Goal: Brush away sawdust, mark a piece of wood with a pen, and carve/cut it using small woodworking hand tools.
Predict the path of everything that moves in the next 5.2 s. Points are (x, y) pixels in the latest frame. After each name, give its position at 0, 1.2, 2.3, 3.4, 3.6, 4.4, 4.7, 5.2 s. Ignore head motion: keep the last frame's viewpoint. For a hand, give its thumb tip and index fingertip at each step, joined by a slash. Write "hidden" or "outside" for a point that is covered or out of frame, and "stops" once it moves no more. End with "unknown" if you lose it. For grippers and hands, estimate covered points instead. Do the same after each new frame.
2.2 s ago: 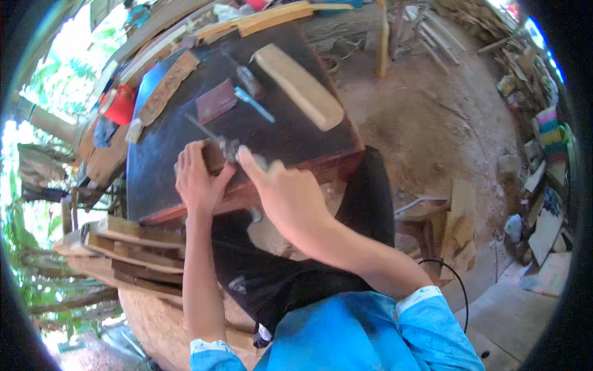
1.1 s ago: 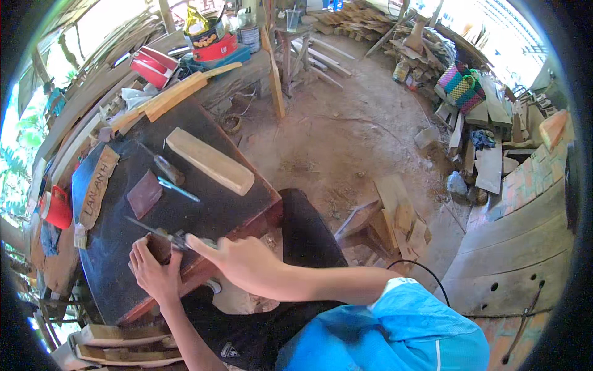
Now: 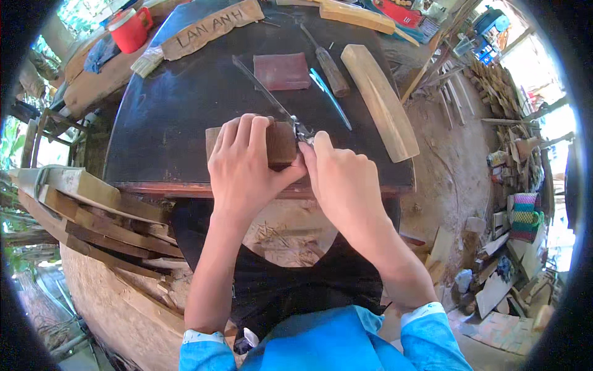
small hand saw: (295, 122) (303, 128) (310, 139) (306, 136) (321, 156) (308, 148) (292, 131) (293, 130)
left hand: (295, 154)/(267, 124) (298, 152)/(271, 126) (304, 163)/(277, 128) (296, 151)/(269, 124) (293, 151)/(266, 123) (289, 152)/(265, 128) (290, 154)/(265, 127) (286, 149)/(260, 122)
right hand: (307, 151)/(323, 155) (317, 156)/(330, 161) (323, 168)/(338, 170) (324, 167)/(338, 169) (330, 181)/(344, 187) (319, 170)/(330, 174) (308, 157)/(320, 161) (310, 161)/(322, 163)

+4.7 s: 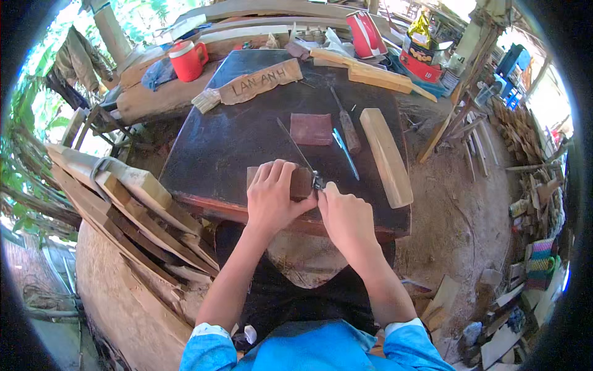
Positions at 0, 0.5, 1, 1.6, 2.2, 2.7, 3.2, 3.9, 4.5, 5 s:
small hand saw: (313, 174) (314, 174) (324, 182) (315, 171) (323, 184) (330, 195) (324, 189) (325, 188) (311, 170) (321, 178)
dark brown wood block: (280, 182) (277, 177) (279, 177) (277, 175) (277, 176) (278, 175) stops
left hand: (310, 193)/(293, 169) (307, 188)/(289, 165) (311, 187)/(292, 164) (309, 184)/(289, 162) (309, 185)/(291, 162) (306, 184)/(290, 160) (301, 180)/(288, 158) (300, 178)/(287, 157) (301, 178)/(285, 156) (308, 180)/(290, 157)
right hand: (323, 196)/(333, 201) (324, 199)/(334, 202) (332, 205)/(342, 207) (327, 193)/(336, 197) (333, 208)/(342, 207) (341, 216)/(347, 216) (334, 211)/(340, 212) (331, 208)/(340, 208) (323, 196)/(330, 197) (334, 198)/(341, 201)

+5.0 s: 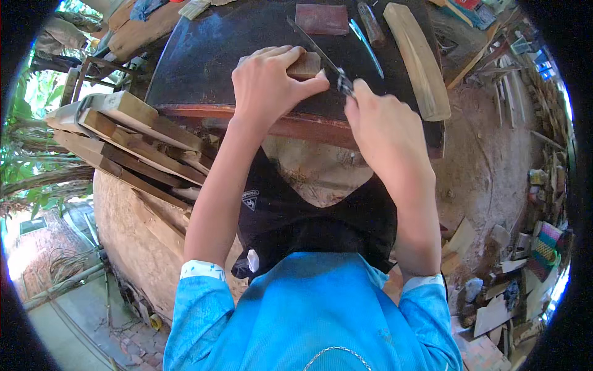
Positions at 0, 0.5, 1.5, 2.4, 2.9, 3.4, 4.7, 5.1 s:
small hand saw: (339, 73) (346, 82) (355, 81) (347, 76) (355, 91) (352, 99) (338, 98) (333, 85)
left hand: (322, 77)/(299, 51) (328, 76)/(305, 49) (332, 80)/(307, 54) (329, 84)/(305, 54) (324, 79)/(300, 49) (315, 81)/(272, 46) (311, 87)/(275, 49) (311, 84)/(277, 48)
right hand: (355, 99)/(364, 104) (359, 106)/(371, 109) (368, 113)/(381, 115) (356, 102)/(368, 102) (363, 118)/(374, 120) (356, 126)/(369, 121) (348, 130)/(351, 98) (346, 118)/(348, 82)

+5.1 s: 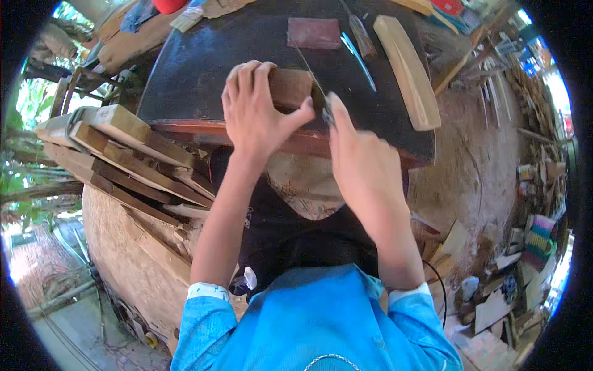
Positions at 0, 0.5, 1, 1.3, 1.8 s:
small hand saw: (326, 100) (326, 98) (331, 114) (326, 102) (330, 103)
right hand: (339, 132)/(341, 97) (337, 132)/(339, 97) (340, 145)/(345, 109) (336, 135)/(338, 105) (334, 135)/(339, 107)

